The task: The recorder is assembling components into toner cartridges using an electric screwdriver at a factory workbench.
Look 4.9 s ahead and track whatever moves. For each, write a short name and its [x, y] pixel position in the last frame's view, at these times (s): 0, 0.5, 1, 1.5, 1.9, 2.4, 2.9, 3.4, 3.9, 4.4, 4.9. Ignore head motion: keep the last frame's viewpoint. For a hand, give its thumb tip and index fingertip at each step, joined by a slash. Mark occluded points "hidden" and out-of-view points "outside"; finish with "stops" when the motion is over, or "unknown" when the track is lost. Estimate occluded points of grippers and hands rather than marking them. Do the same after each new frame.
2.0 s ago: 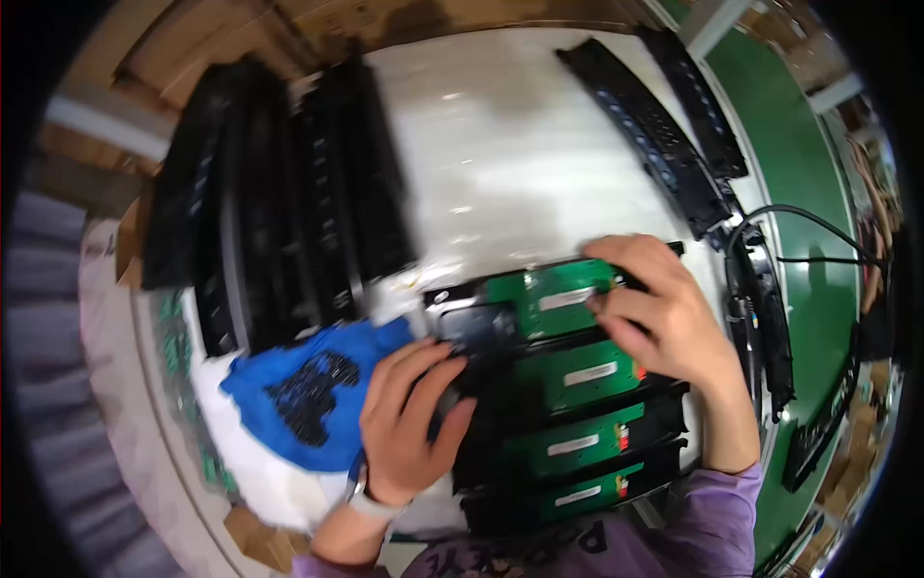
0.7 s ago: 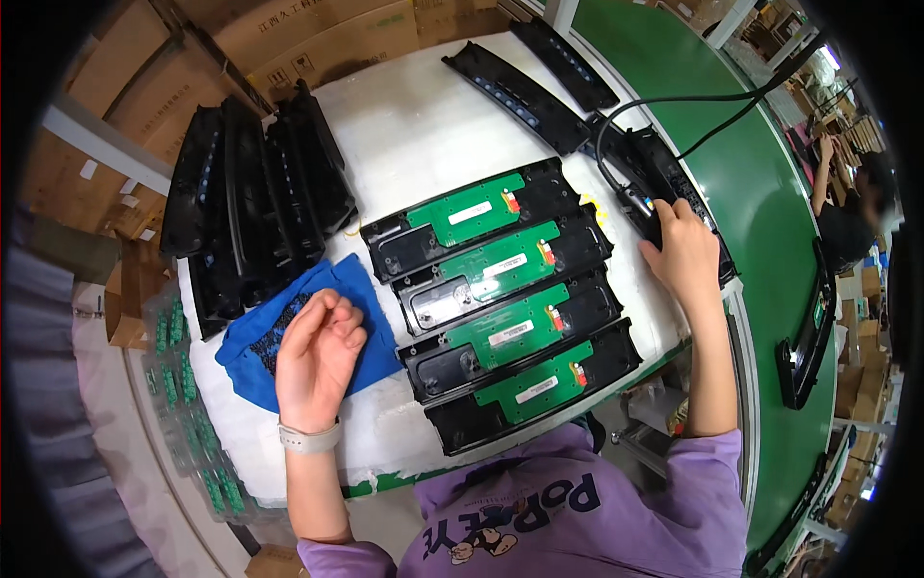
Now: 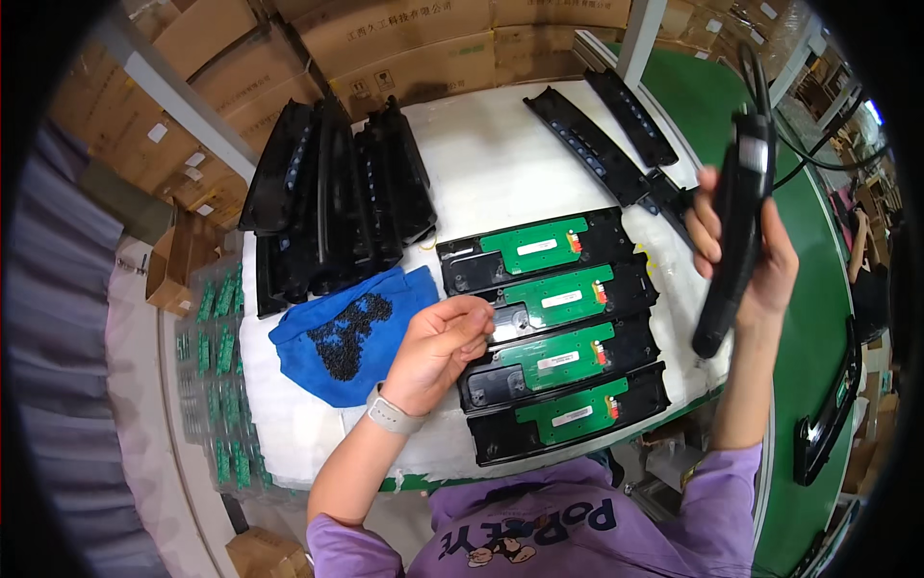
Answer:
black electric screwdriver: [738, 231] [661, 149] [627, 168] [633, 139] [602, 145] [602, 150] [594, 177] [623, 183] [624, 188] [600, 153] [583, 162]
left hand: [476, 308]/[491, 313] [507, 309]/[517, 308] [515, 329]/[514, 325] [462, 290]/[471, 281] [449, 289]/[469, 292] [460, 296]/[471, 297] [479, 307]/[485, 316] [493, 314]/[491, 316] [502, 319]/[503, 324] [506, 316]/[508, 317] [485, 297]/[502, 315]
right hand: [773, 194]/[695, 168] [717, 147]/[637, 105] [638, 137]/[581, 124] [584, 158]/[571, 130] [547, 181]/[547, 153] [539, 201]/[546, 168] [526, 236]/[531, 198] [700, 177]/[631, 143] [697, 203]/[616, 162] [561, 176]/[545, 155] [524, 202]/[528, 171]

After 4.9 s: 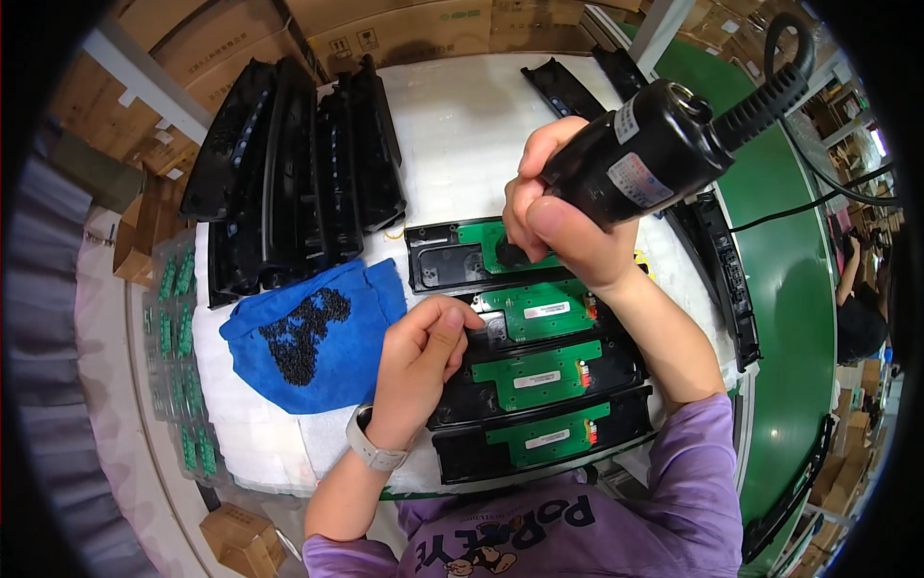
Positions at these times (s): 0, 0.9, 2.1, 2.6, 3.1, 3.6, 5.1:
black electric screwdriver: [614, 166] [671, 189] [591, 121] [556, 124] [658, 174] [665, 207] [531, 110]
left hand: [459, 308]/[478, 327] [462, 317]/[470, 306] [427, 299]/[446, 297] [441, 301]/[449, 294] [454, 308]/[461, 313] [469, 326]/[470, 322] [445, 296]/[457, 303]
right hand: [522, 207]/[531, 163] [745, 161]/[659, 109] [520, 139]/[523, 111] [482, 164]/[497, 159] [702, 136]/[630, 100] [729, 182]/[647, 144] [472, 138]/[487, 137]

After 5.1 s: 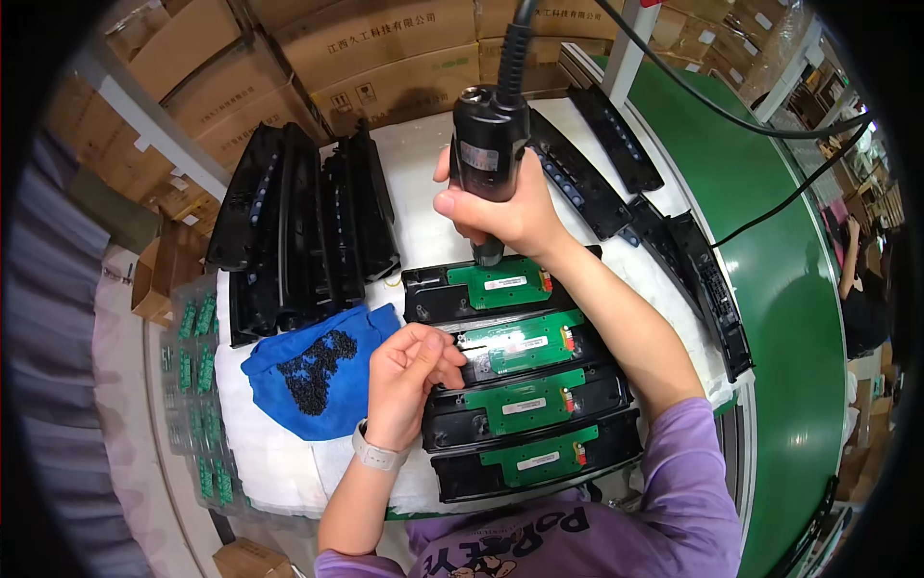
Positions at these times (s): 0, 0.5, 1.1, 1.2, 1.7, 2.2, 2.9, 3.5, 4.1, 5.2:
black electric screwdriver: [488, 171] [563, 176] [555, 216] [557, 219] [585, 160] [542, 158] [585, 229] [564, 240] [599, 174] [565, 185]
left hand: [435, 333]/[447, 339] [432, 339]/[436, 328] [462, 361]/[458, 347] [461, 361]/[458, 348] [394, 327]/[408, 318] [410, 329]/[422, 332] [463, 360]/[461, 360] [480, 363]/[483, 367] [365, 348]/[343, 335] [344, 340]/[349, 350]
right hand: [441, 201]/[455, 197] [537, 175]/[494, 159] [540, 176]/[499, 177] [533, 179]/[498, 179] [540, 161]/[537, 150] [498, 171]/[516, 177] [645, 171]/[573, 160] [597, 194]/[545, 194] [546, 181]/[541, 164] [505, 229]/[514, 203]

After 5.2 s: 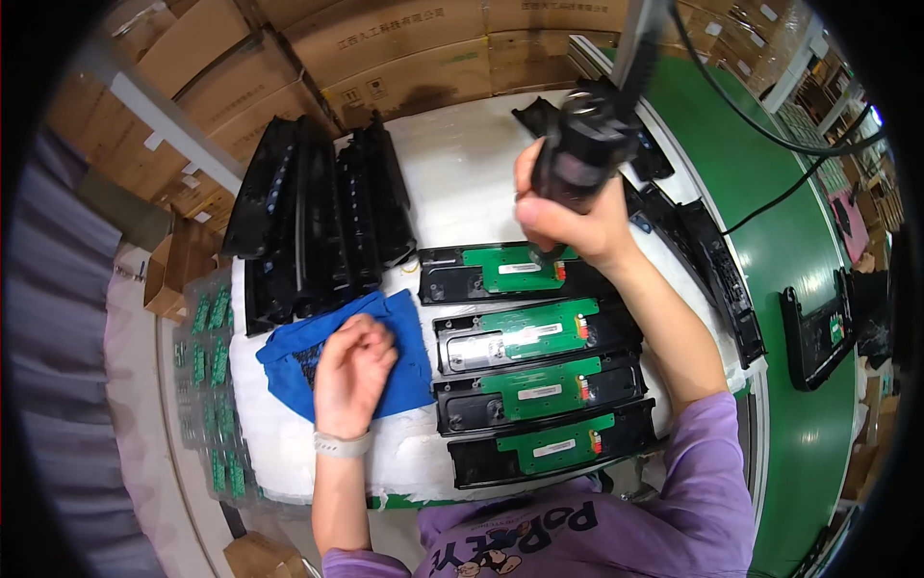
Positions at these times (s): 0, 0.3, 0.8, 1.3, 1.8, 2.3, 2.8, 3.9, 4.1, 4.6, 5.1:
black electric screwdriver: [575, 166] [643, 183] [634, 209] [626, 233] [606, 218] [624, 189] [605, 188] [610, 230] [553, 156] [471, 148] [444, 158]
left hand: [357, 326]/[362, 336] [457, 316]/[465, 333] [481, 332]/[495, 325] [473, 334]/[492, 330] [488, 350]/[495, 340] [442, 317]/[462, 327] [450, 321]/[462, 329] [489, 354]/[495, 341] [429, 322]/[444, 311] [405, 309]/[423, 312] [430, 313]/[439, 315]
right hand: [518, 209]/[525, 185] [622, 203]/[582, 173] [661, 221]/[588, 182] [649, 270]/[583, 214] [629, 161]/[582, 161] [577, 197]/[577, 178] [552, 211]/[563, 205] [624, 185]/[582, 176] [511, 142]/[501, 131] [424, 165]/[434, 156] [403, 196]/[417, 185]

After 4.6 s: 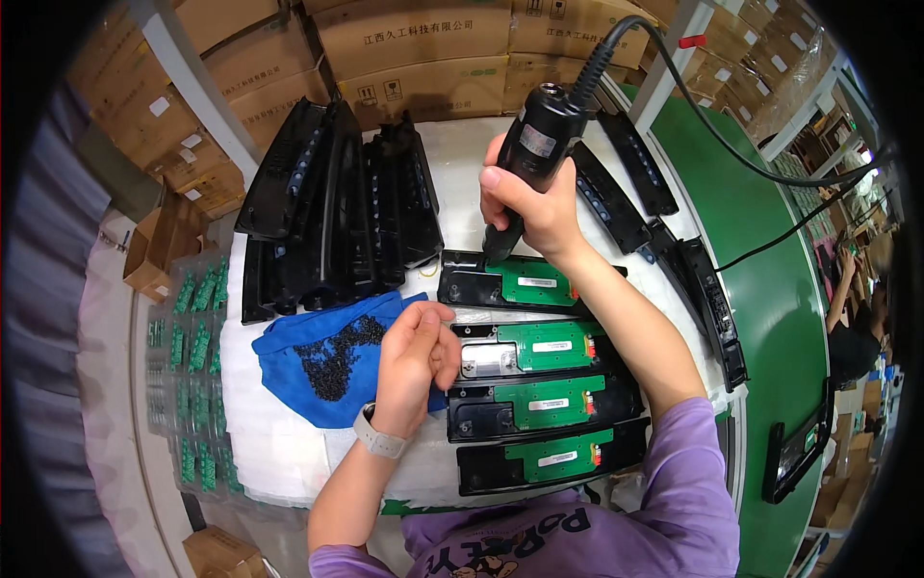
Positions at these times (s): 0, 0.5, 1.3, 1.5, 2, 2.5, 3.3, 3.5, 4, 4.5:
black electric screwdriver: [531, 166] [505, 171] [678, 271] [672, 277] [668, 279] [678, 285] [675, 199] [669, 197] [649, 197] [695, 255]
left hand: [432, 312]/[450, 316] [458, 318]/[465, 322] [497, 347]/[507, 339] [503, 356]/[511, 347] [505, 362]/[510, 353] [501, 354]/[510, 353] [461, 328]/[473, 329] [459, 325]/[476, 337] [470, 334]/[476, 334] [492, 343]/[492, 359]
right hand: [486, 173]/[492, 167] [460, 199]/[472, 192] [720, 264]/[665, 224] [705, 264]/[651, 231] [701, 253]/[650, 228] [702, 268]/[660, 235] [651, 184]/[645, 176] [641, 186]/[637, 179] [613, 199]/[622, 205] [715, 240]/[676, 213]

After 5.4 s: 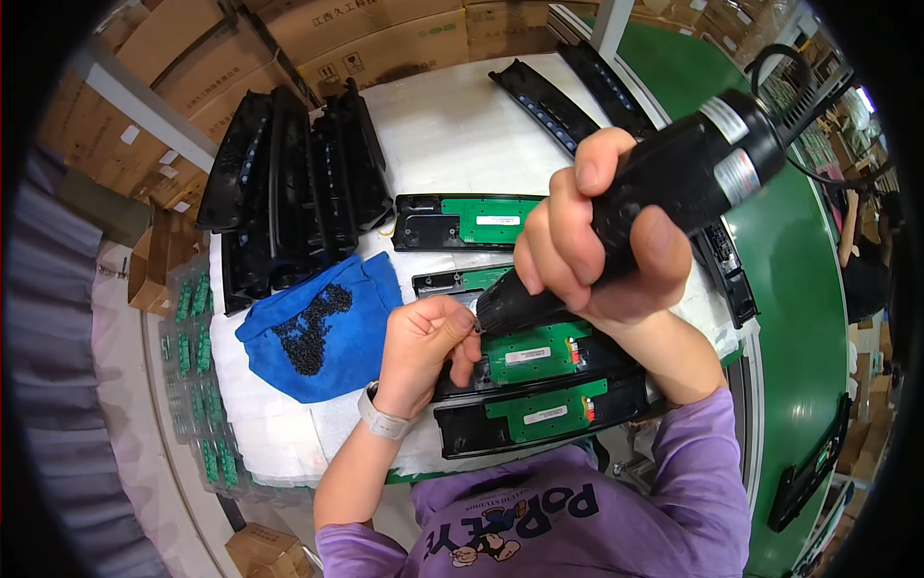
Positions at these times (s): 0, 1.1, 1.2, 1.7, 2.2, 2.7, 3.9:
black electric screwdriver: [635, 210] [515, 158] [515, 157] [503, 168] [627, 168] [616, 192] [533, 189]
left hand: [467, 304]/[475, 325] [423, 273]/[443, 288] [430, 275]/[447, 288] [442, 282]/[451, 282] [452, 289]/[459, 285] [475, 320]/[478, 310] [462, 298]/[456, 302]
right hand: [680, 220]/[587, 174] [460, 205]/[474, 191] [462, 210]/[471, 189] [467, 246]/[466, 216] [617, 198]/[551, 157] [650, 150]/[576, 138] [470, 261]/[484, 227]

